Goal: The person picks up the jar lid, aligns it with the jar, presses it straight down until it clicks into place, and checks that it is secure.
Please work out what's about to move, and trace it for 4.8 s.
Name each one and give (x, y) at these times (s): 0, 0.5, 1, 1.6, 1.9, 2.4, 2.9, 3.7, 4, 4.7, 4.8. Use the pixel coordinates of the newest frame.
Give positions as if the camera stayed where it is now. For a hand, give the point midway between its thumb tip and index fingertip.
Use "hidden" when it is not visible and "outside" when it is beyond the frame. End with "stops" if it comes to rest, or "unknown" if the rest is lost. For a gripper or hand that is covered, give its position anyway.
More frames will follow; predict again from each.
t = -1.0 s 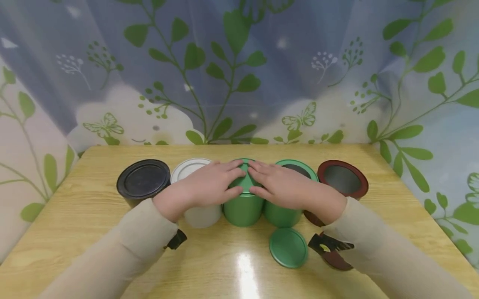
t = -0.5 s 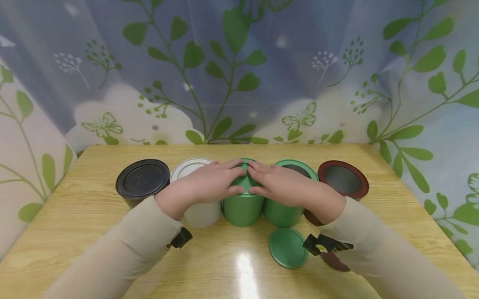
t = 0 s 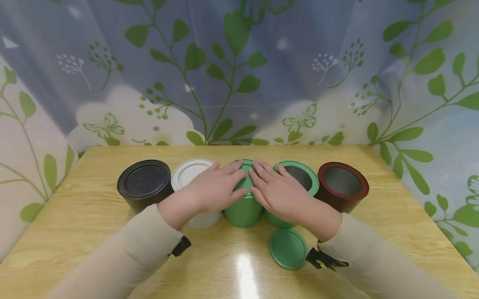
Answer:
left hand: (247, 181) (242, 177) (242, 178) (243, 177) (253, 178) (244, 179) (242, 179) (259, 220) (269, 243) (283, 250) (284, 252)

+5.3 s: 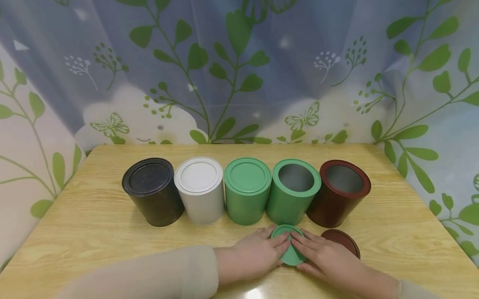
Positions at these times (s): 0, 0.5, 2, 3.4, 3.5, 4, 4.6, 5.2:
green jar lid: (290, 245) (293, 236) (300, 202) (298, 184) (298, 183) (296, 178) stops
left hand: (284, 247) (287, 239) (295, 206) (295, 189) unknown
right hand: (291, 248) (297, 241) (306, 208) (301, 189) (301, 187) (300, 184) (296, 182) (295, 182)

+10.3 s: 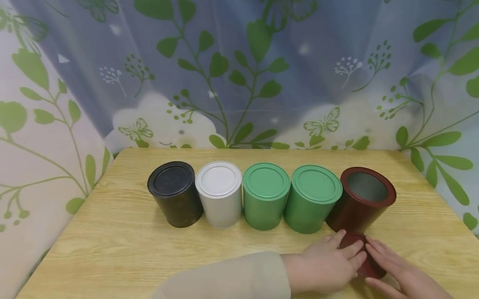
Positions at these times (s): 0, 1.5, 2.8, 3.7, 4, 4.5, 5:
dark red jar lid: (364, 255) (376, 217) (369, 193) (367, 186) stops
left hand: (357, 262) (369, 224) unknown
right hand: (356, 254) (370, 224) (367, 199) (365, 191) (365, 189) (362, 186) (361, 185)

